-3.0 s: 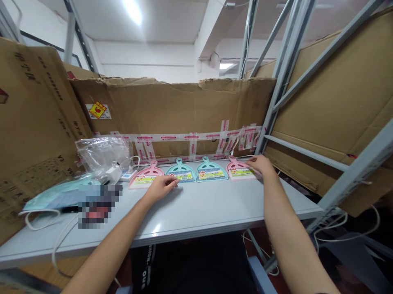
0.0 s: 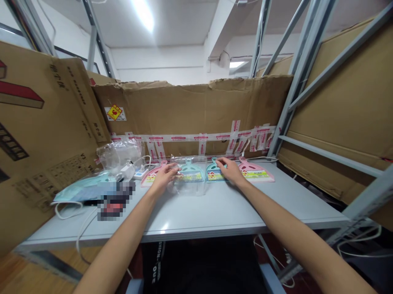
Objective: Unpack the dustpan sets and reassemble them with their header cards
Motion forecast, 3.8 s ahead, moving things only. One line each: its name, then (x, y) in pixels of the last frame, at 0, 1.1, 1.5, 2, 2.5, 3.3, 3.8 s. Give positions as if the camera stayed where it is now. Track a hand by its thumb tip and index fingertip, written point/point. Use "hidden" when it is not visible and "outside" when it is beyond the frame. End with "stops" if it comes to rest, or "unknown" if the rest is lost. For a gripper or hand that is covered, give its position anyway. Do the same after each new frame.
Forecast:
teal dustpan and brush set: (217, 171) (223, 173) (223, 176) (218, 188) (212, 189) (225, 185) (217, 186)
clear plastic bag: (189, 177) (184, 169) (184, 170) (184, 180) (186, 183) (181, 176) (186, 179)
left hand: (180, 168)/(177, 165) (173, 167)/(171, 167) (174, 167)/(171, 166) (181, 171)/(180, 166) (188, 176)/(187, 168) (183, 172)/(182, 167) (186, 173)/(185, 166)
right hand: (217, 162)/(215, 163) (232, 163)/(229, 163) (226, 163)/(226, 163) (216, 170)/(216, 170) (209, 170)/(211, 170) (216, 168)/(218, 167) (213, 167)/(215, 167)

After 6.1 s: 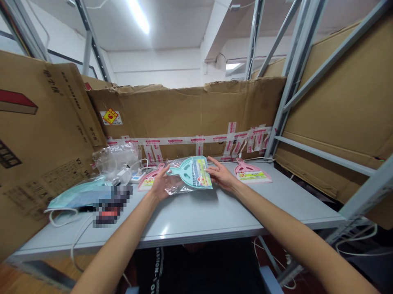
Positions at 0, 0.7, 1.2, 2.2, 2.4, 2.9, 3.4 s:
teal dustpan and brush set: (195, 173) (192, 174) (190, 175) (187, 171) (187, 171) (196, 188) (203, 185)
clear plastic bag: hidden (188, 176) (189, 176) (191, 172) (191, 173) (197, 190) (206, 187)
right hand: (205, 170)/(207, 156) (204, 171)/(204, 159) (202, 172)/(202, 163) (208, 164)/(210, 168) (209, 162)/(209, 167) (219, 153)/(207, 166) (211, 175)/(208, 170)

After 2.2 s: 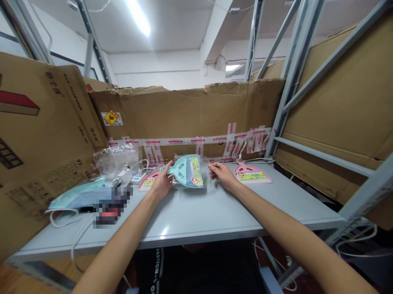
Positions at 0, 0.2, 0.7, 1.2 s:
teal dustpan and brush set: (187, 171) (187, 172) (196, 188) (203, 185)
clear plastic bag: (192, 173) (192, 173) (198, 191) (206, 188)
left hand: (172, 164)/(173, 161) (171, 163)/(172, 160) (179, 170)/(185, 167) (176, 167)/(184, 169)
right hand: (208, 165)/(210, 169) (209, 163)/(209, 168) (219, 154)/(207, 166) (211, 176)/(208, 171)

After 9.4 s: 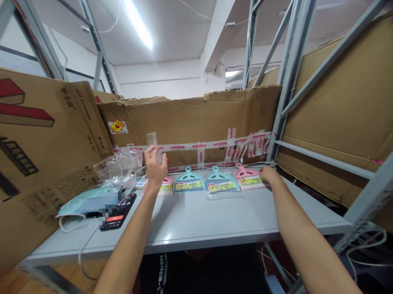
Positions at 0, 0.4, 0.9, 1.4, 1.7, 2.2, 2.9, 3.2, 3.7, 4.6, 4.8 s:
pink dustpan and brush set: (249, 178) (249, 178) (249, 172) (236, 184) (233, 190) (226, 204) (218, 188) (216, 195) (210, 191) (199, 177) (201, 171)
clear plastic bag: (153, 147) (181, 160) (179, 180) (190, 207) (191, 210) (192, 220) (192, 183) (189, 190) (190, 190) (187, 181) (187, 175)
yellow-green header card: (251, 181) (251, 181) (251, 175) (243, 186) (240, 192) (235, 205) (225, 191) (224, 198) (219, 193) (210, 176) (211, 170)
left hand: (164, 154)/(161, 147) (173, 164)/(169, 159) (173, 174)/(168, 166) (186, 188)/(186, 183) (186, 189)/(187, 184) (194, 191)/(196, 187) (177, 168)/(186, 173) (190, 176)/(195, 175) (192, 184)/(192, 177) (175, 167)/(185, 170) (174, 166)/(182, 168)
right hand: (257, 175)/(256, 174) (259, 173)/(257, 171) (258, 167)/(256, 166) (234, 171)/(233, 172) (227, 176)/(226, 176) (217, 186)/(215, 187) (216, 173)/(217, 173) (213, 177)/(214, 178) (212, 171)/(213, 170) (210, 182)/(206, 170) (210, 177)/(208, 165)

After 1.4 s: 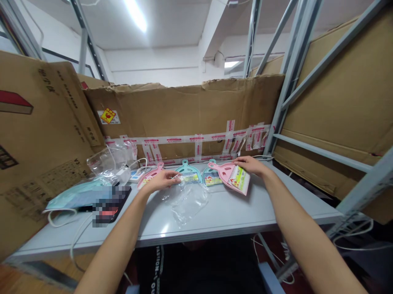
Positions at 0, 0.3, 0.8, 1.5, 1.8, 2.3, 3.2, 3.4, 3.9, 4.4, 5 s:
pink dustpan and brush set: (233, 177) (230, 183) (223, 197) (215, 182) (213, 189) (207, 185) (196, 170) (198, 165) (194, 169) stops
clear plastic bag: (187, 200) (187, 203) (189, 213) (189, 176) (186, 184) (186, 183) (183, 175) (183, 168) (186, 171) stops
yellow-green header card: (240, 180) (237, 185) (232, 198) (223, 184) (221, 191) (216, 186) (207, 170) (208, 164) (203, 168) (210, 169) (214, 165)
left hand: (182, 181)/(182, 177) (182, 183)/(184, 177) (191, 184)/(193, 181) (173, 161)/(183, 167) (187, 169)/(192, 168) (189, 178)/(189, 170) (172, 160)/(182, 164) (171, 159)/(179, 161) (180, 164)/(184, 164) (173, 162)/(183, 162) (173, 162)/(182, 162)
right hand: (232, 164)/(231, 165) (225, 169)/(223, 170) (214, 180)/(212, 180) (213, 166)/(214, 167) (210, 171)/(211, 172) (210, 165)/(211, 164) (207, 175)/(203, 163) (207, 170)/(206, 158) (201, 174)/(200, 161) (205, 163)/(204, 155) (210, 163)/(210, 152)

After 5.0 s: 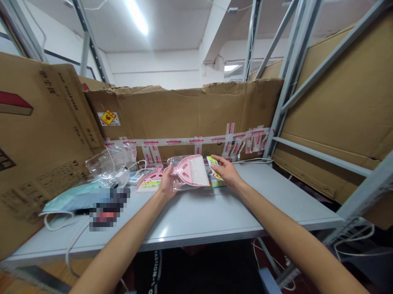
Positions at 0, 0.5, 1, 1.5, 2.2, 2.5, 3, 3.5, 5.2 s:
pink dustpan and brush set: (192, 171) (192, 173) (194, 174) (192, 171) (192, 172) (189, 170) (189, 169) (194, 182) (250, 173)
clear plastic bag: (187, 173) (187, 174) (188, 174) (190, 173) (193, 172) (193, 170) (193, 170) (198, 184) (252, 176)
yellow-green header card: (214, 167) (205, 174) (204, 175) (201, 169) (201, 172) (200, 170) (200, 170) (202, 185) (252, 176)
right hand: (209, 165)/(210, 155) (202, 179)/(201, 162) (200, 179)/(200, 163) (207, 164)/(206, 159) (207, 167)/(208, 163) (209, 164)/(211, 161) (205, 172)/(205, 167) (218, 155)/(213, 163) unknown

